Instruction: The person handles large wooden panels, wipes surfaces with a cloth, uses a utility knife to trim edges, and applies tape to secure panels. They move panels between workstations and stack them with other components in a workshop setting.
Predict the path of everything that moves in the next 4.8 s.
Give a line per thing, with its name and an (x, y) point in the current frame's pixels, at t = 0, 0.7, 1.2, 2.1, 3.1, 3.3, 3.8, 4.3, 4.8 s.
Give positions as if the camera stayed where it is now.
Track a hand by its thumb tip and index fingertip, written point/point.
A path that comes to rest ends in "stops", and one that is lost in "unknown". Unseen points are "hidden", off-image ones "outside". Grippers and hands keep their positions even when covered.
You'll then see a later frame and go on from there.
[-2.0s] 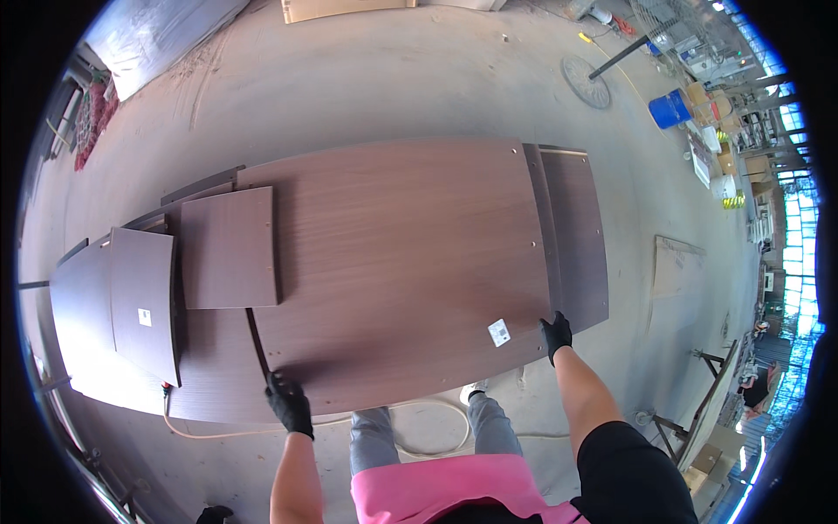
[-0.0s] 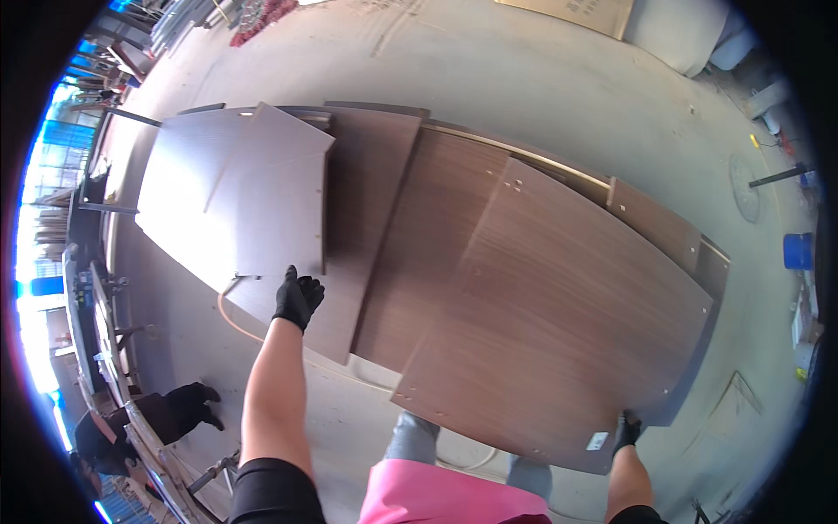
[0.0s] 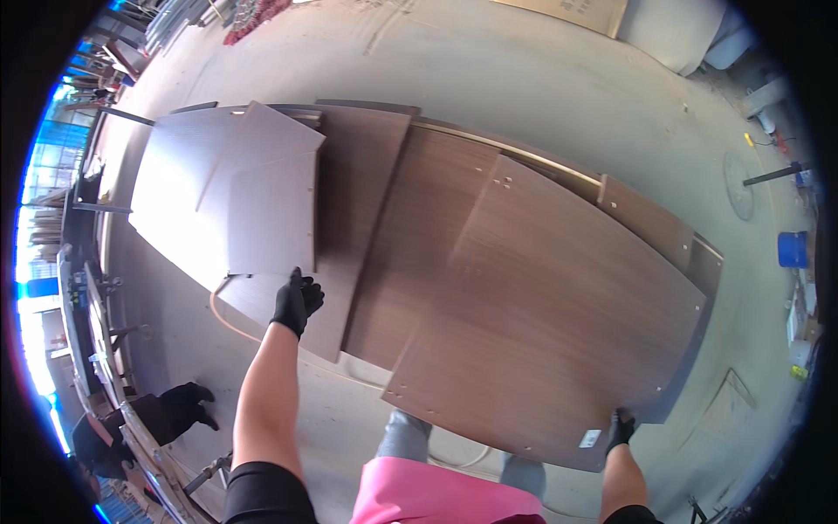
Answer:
large brown panel with drilled holes and white label: (550, 312) (615, 367) (452, 499) hidden hidden hidden hidden hidden hidden
left hand: (297, 267)/(311, 278) (396, 306)/(394, 324) (270, 412)/(299, 421) outside outside outside outside outside outside
right hand: (616, 408)/(629, 409) (645, 436)/(632, 436) (711, 446)/(688, 433) outside outside outside outside (418, 508)/(422, 494) (529, 497)/(531, 483)

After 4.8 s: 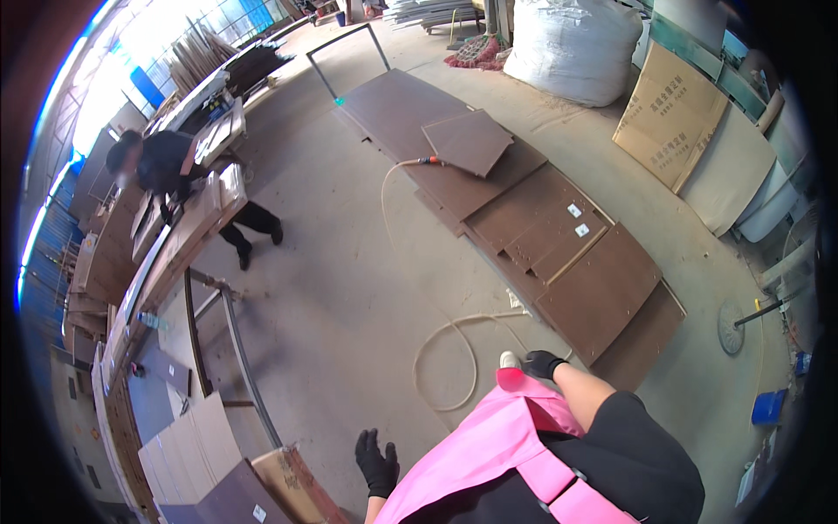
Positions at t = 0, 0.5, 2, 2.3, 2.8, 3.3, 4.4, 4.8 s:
orange air blow gun with hose: (428, 161) (428, 161) (423, 181) (444, 158) (479, 130) (387, 209) outside outside
left hand: (392, 448)/(374, 433) (410, 414)/(407, 414) (408, 209)/(407, 210) (434, 197)/(430, 196) (481, 177)/(476, 164) (452, 295)/(440, 278) outside outside
right hand: (522, 366)/(524, 364) (560, 310)/(565, 310) (467, 181)/(466, 188) (469, 205)/(467, 210) (459, 161)/(459, 142) (408, 235)/(397, 230) (227, 513)/(225, 508) (233, 498)/(234, 497)

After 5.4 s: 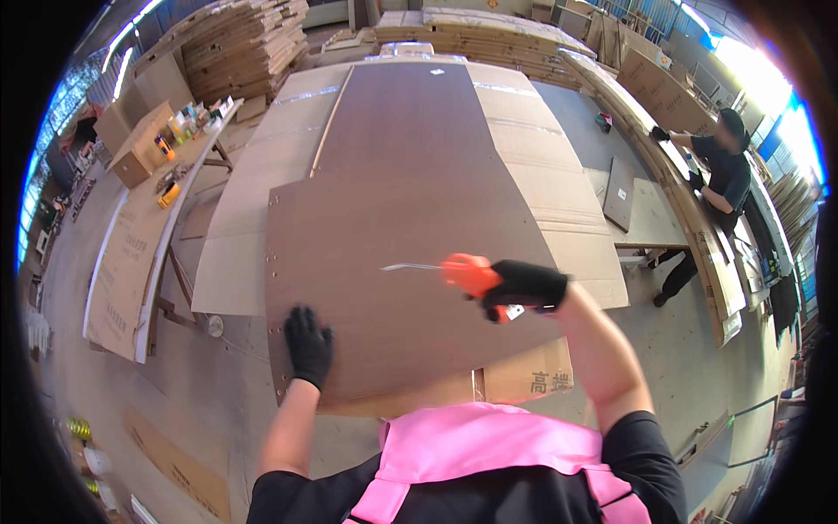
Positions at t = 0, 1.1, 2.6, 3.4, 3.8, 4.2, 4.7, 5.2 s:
large brown panel with drilled holes and white label: (406, 282) (408, 277) (429, 260) (436, 254) (442, 259) (456, 266) (457, 261) (476, 255)
orange air blow gun with hose: (471, 275) (579, 326) (440, 285) (507, 337) (500, 358) (599, 343) (572, 234) (604, 305)
left hand: (327, 329)/(308, 308) (390, 376)/(388, 340) (454, 380)/(461, 391) (321, 298)/(297, 293) (336, 338)/(324, 333) (329, 335)/(320, 327) (331, 333)/(319, 309) (423, 332)/(420, 303)
right hand: (491, 305)/(488, 305) (596, 346)/(596, 346) (449, 309)/(454, 315) (507, 360)/(511, 359) (518, 372)/(516, 357) (610, 366)/(618, 371) (566, 256)/(568, 262) (602, 328)/(604, 329)

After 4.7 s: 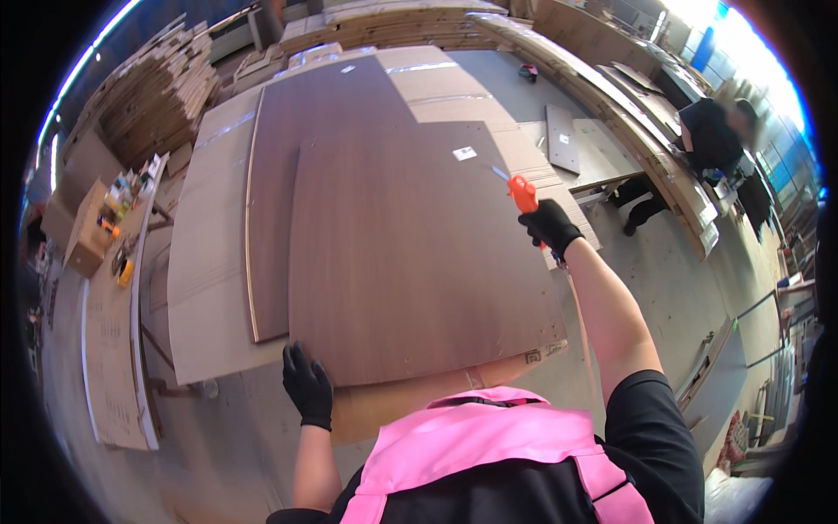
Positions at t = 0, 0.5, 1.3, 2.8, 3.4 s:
large brown panel with drilled holes and white label: (412, 255) (426, 245) (408, 236) (417, 226) (420, 266)
orange air blow gun with hose: (522, 195) (575, 255) (553, 148) (536, 138) (536, 138)
metal utility knife: (540, 144) (540, 144) (540, 144) (573, 147) (600, 287)
left hand: (314, 364)/(294, 345) (401, 336)/(389, 308) (430, 326)/(409, 311) (523, 188)/(513, 172) (365, 326)/(343, 306)
right hand: (522, 219)/(525, 224) (580, 278)/(581, 278) (553, 167)/(560, 146) (570, 149)/(562, 151) (603, 286)/(588, 285)

